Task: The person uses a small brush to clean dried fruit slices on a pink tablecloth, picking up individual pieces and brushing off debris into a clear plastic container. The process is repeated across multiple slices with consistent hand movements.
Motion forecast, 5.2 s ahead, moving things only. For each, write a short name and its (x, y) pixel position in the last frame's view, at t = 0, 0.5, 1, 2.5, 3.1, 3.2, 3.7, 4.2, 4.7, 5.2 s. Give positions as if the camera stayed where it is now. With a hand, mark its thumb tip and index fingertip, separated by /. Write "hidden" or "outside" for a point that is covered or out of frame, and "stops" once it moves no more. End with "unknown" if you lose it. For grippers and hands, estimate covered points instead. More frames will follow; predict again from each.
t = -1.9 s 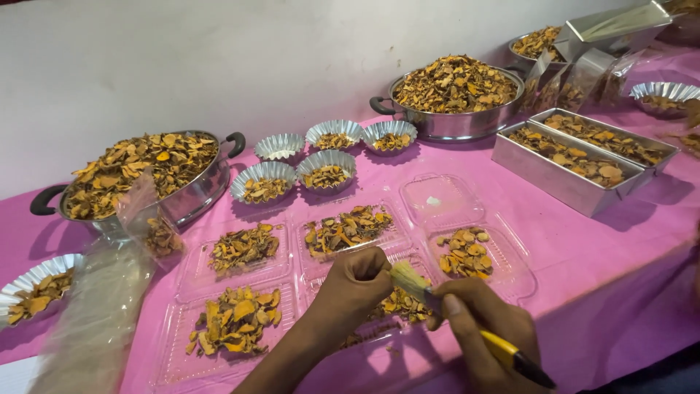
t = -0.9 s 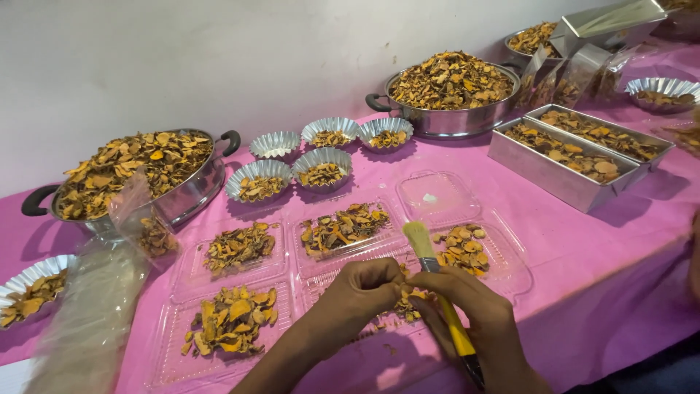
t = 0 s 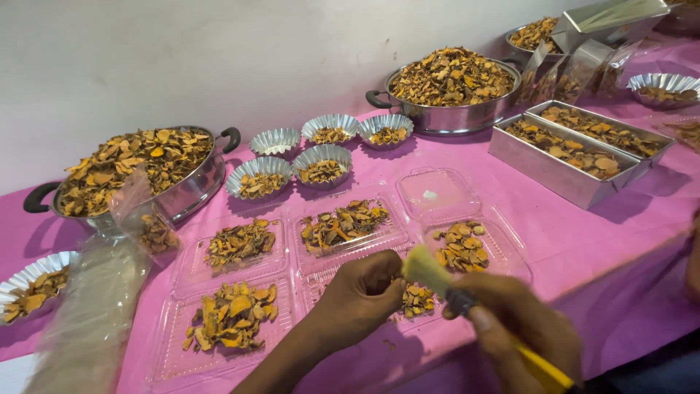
yellow-handled brush: (492, 326) (497, 323) (467, 298) (448, 305) (451, 302) (457, 293) (443, 297) (468, 300) (457, 279) (474, 238)
dried fruit slice: (404, 278) (399, 278) (419, 280) hidden hidden hidden hidden hidden hidden hidden
dried fruit slice: hidden hidden hidden (409, 283) (410, 274) (401, 264) (405, 277) (396, 263) (396, 265) hidden
left hand: (406, 282)/(403, 293) (403, 275)/(391, 290) (413, 285)/(415, 295) (410, 283)/(412, 288) (405, 270)/(395, 283) (401, 267)/(390, 281) (405, 278)/(402, 292) (394, 262)/(381, 273) (394, 265)/(383, 273) (382, 259)/(389, 262)
right hand: (472, 307)/(455, 288) (474, 301)/(453, 292) (435, 291)/(427, 270) (416, 295)/(412, 295) (423, 290)/(420, 289) (431, 287)/(427, 282) (409, 290)/(409, 278) (439, 288)/(428, 261) (421, 283)/(410, 250) (435, 247)/(432, 241)

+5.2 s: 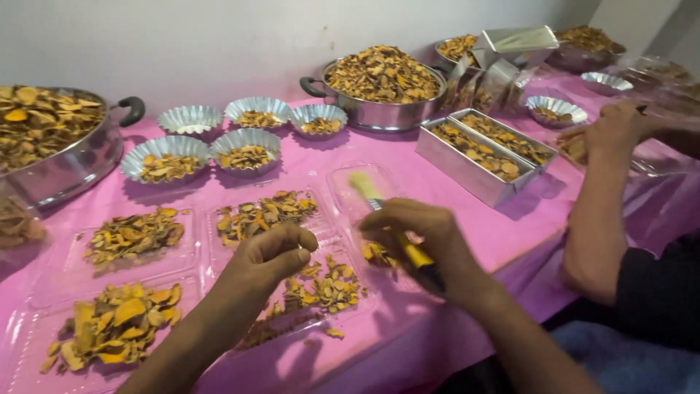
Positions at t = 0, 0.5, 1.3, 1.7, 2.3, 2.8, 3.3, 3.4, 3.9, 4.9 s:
yellow-handled brush: (398, 234) (352, 250) (357, 234) (357, 241) (375, 288) (371, 265) (381, 278) (378, 277) (434, 297) (427, 264)
dried fruit slice: hidden hidden (313, 240) (317, 233) (309, 240) (326, 251) (336, 264) (336, 264) (336, 249) hidden
left hand: (306, 256)/(313, 258) (272, 201)/(278, 195) (305, 238)/(307, 246) (311, 234)/(308, 245) (312, 244)/(302, 255) (328, 254)/(331, 263) (331, 263)/(329, 271) (333, 268)/(326, 274) (333, 255)/(316, 270) (328, 291)/(328, 298)
right hand: (360, 243)/(358, 237) (362, 281)/(315, 254) (315, 247)/(319, 248) (330, 235)/(324, 235) (362, 281)/(346, 277) (338, 262)/(328, 257) (351, 273)/(343, 262) (351, 273)/(342, 263) (391, 282)/(387, 261) (396, 240)/(381, 234)

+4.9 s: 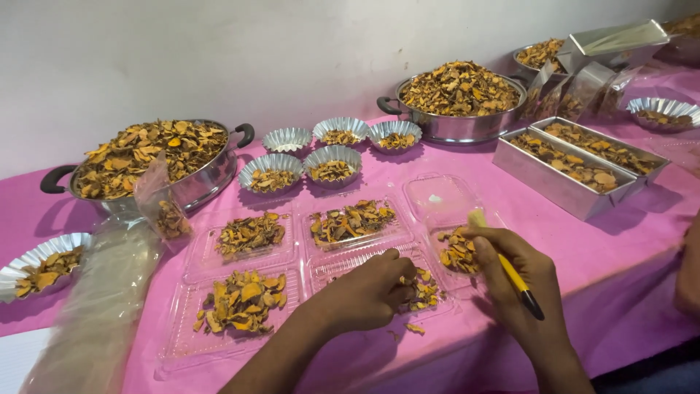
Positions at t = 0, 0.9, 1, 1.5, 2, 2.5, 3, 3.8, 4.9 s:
yellow-handled brush: (506, 266) (458, 285) (459, 284) (502, 309) (487, 323) (461, 299) (464, 297) (497, 317) (464, 286)
left hand: (407, 287)/(407, 293) (420, 262)/(407, 274) (418, 262)/(412, 273) (409, 256)/(399, 267) (408, 255)/(399, 265) (419, 264)/(412, 277) (419, 268)/(418, 274) (408, 262)/(398, 264) (370, 227)/(370, 228)
right hand: (474, 241)/(459, 236) (420, 274)/(423, 262) (422, 273)/(425, 261) (465, 278)/(471, 247) (446, 297)/(441, 297) (430, 276)/(425, 265) (429, 271)/(427, 266) (454, 286)/(451, 273) (440, 290)/(418, 265)

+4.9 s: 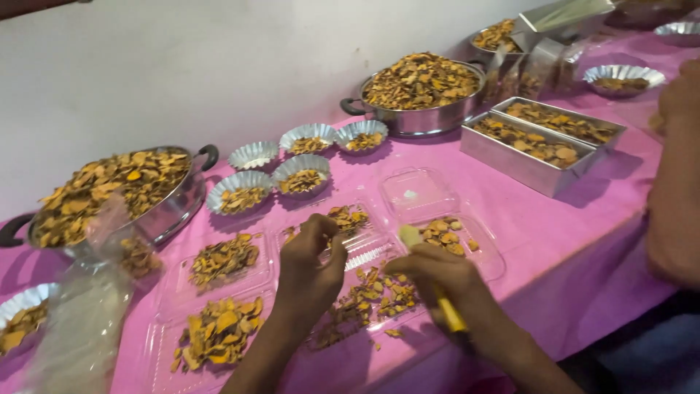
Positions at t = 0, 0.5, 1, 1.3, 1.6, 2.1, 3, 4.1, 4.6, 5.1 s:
yellow-handled brush: (436, 291) (393, 301) (405, 270) (399, 273) (446, 284) (420, 315) (430, 293) (421, 307) (470, 277) (421, 279)
dried fruit slice: hidden hidden (363, 262) (358, 263) (356, 263) (355, 264) (378, 269) (374, 277) hidden hidden
left hand: (338, 241)/(337, 243) (347, 247)/(345, 251) (360, 267)/(362, 276) (358, 263)/(358, 274) (354, 258)/(341, 271) (360, 263)/(345, 276) (373, 276)/(374, 284) (374, 278)/(369, 289) (357, 283)/(351, 289) (359, 297)/(351, 297)
right hand: (415, 297)/(388, 275) (371, 305)/(376, 306) (361, 264)/(366, 272) (360, 263)/(362, 270) (389, 244)/(396, 248) (372, 277)/(380, 288) (386, 266)/(387, 268) (383, 283)/(378, 281) (446, 272)/(416, 250) (405, 289)/(399, 292)

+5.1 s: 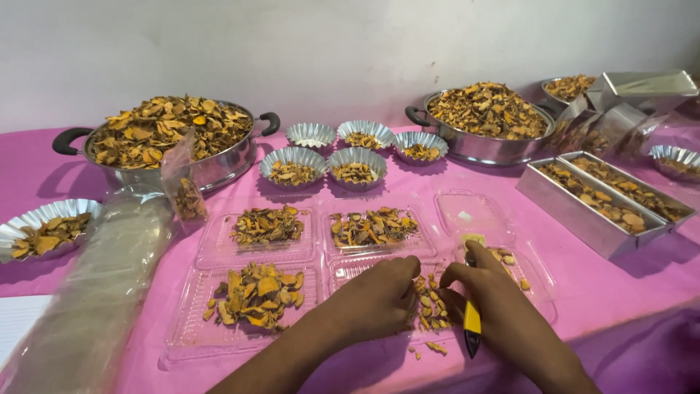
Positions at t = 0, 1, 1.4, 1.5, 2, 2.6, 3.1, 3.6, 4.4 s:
yellow-handled brush: (472, 297) (506, 292) (490, 313) (509, 310) (467, 311) (515, 306) (513, 324) (492, 317) (472, 293)
dried fruit slice: hidden (427, 266) (427, 266) (428, 264) (438, 273) (435, 266) (434, 267) (448, 287) hidden
left hand: (409, 299)/(402, 296) (424, 268)/(416, 275) (424, 268)/(417, 276) (426, 268)/(418, 278) (435, 275)/(427, 281) (433, 274)/(424, 286) (435, 273)/(421, 286) (446, 288)/(445, 296) (428, 290)/(423, 290)
right hand: (453, 303)/(446, 304) (475, 272)/(476, 247) (474, 297)/(470, 301) (477, 285)/(467, 283) (441, 295)/(440, 276) (482, 279)/(493, 264) (472, 292)/(467, 297) (463, 286)/(457, 286) (455, 298)/(450, 303)

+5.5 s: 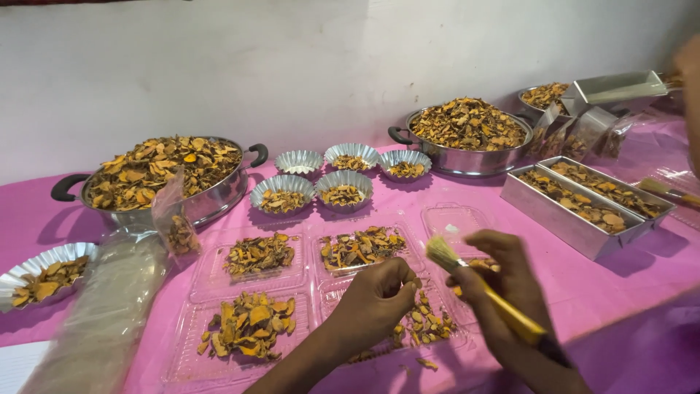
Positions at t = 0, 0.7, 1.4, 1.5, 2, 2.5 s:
yellow-handled brush: (499, 303) (498, 326) (475, 306) (473, 304) (517, 338) (477, 310)
right hand: (458, 274)/(465, 250) (454, 304)/(455, 308) (439, 291)/(435, 289) (437, 292)/(433, 288) (478, 309)/(465, 300) (442, 292)/(435, 286)

